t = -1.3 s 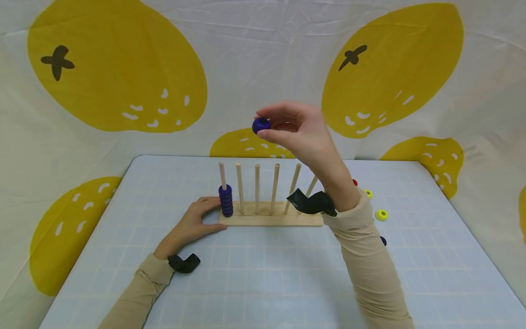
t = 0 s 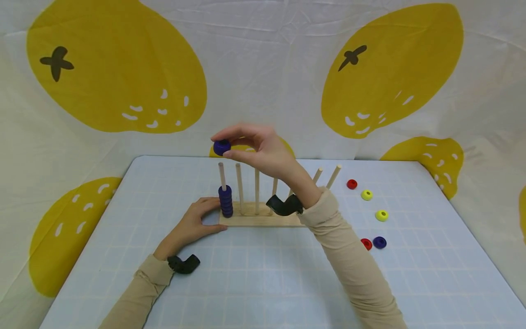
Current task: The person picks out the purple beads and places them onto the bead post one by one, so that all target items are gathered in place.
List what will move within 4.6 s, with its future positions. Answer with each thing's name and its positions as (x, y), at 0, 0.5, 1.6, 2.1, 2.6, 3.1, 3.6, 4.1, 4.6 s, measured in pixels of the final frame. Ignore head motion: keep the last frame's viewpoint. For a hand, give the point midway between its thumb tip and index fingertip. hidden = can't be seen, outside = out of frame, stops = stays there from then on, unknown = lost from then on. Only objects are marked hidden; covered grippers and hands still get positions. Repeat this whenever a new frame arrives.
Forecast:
purple bead: (222, 147) (221, 158) (224, 185) stops
right hand: (219, 147) (216, 159) (215, 164) (215, 160) (221, 152) (242, 147) (278, 145) (320, 148) (366, 159)

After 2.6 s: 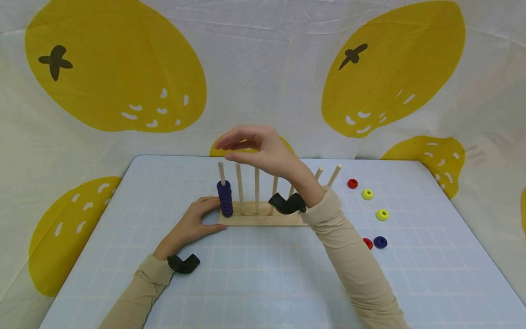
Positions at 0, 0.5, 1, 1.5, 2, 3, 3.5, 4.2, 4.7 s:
right hand: (221, 151) (241, 147) (278, 145) (320, 148) (367, 158) (386, 215) (382, 238) stops

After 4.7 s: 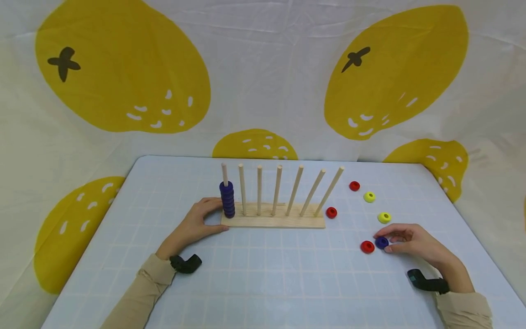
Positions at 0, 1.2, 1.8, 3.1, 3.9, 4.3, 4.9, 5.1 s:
purple bead: (381, 242) (385, 233) (387, 225) (381, 188) (365, 159) (351, 150) (323, 140) (313, 136)
right hand: (383, 243) (385, 233) (386, 225) (384, 189) (370, 160) (354, 150) (326, 138) (314, 135)

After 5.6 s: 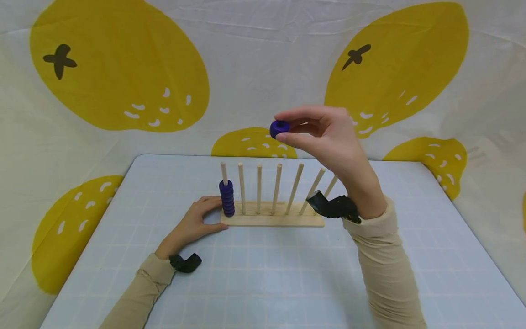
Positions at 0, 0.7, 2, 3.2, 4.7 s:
purple bead: (279, 130) (237, 129) (223, 164) (225, 180) (225, 180)
right hand: (277, 129) (237, 128) (218, 164) (220, 161) unknown

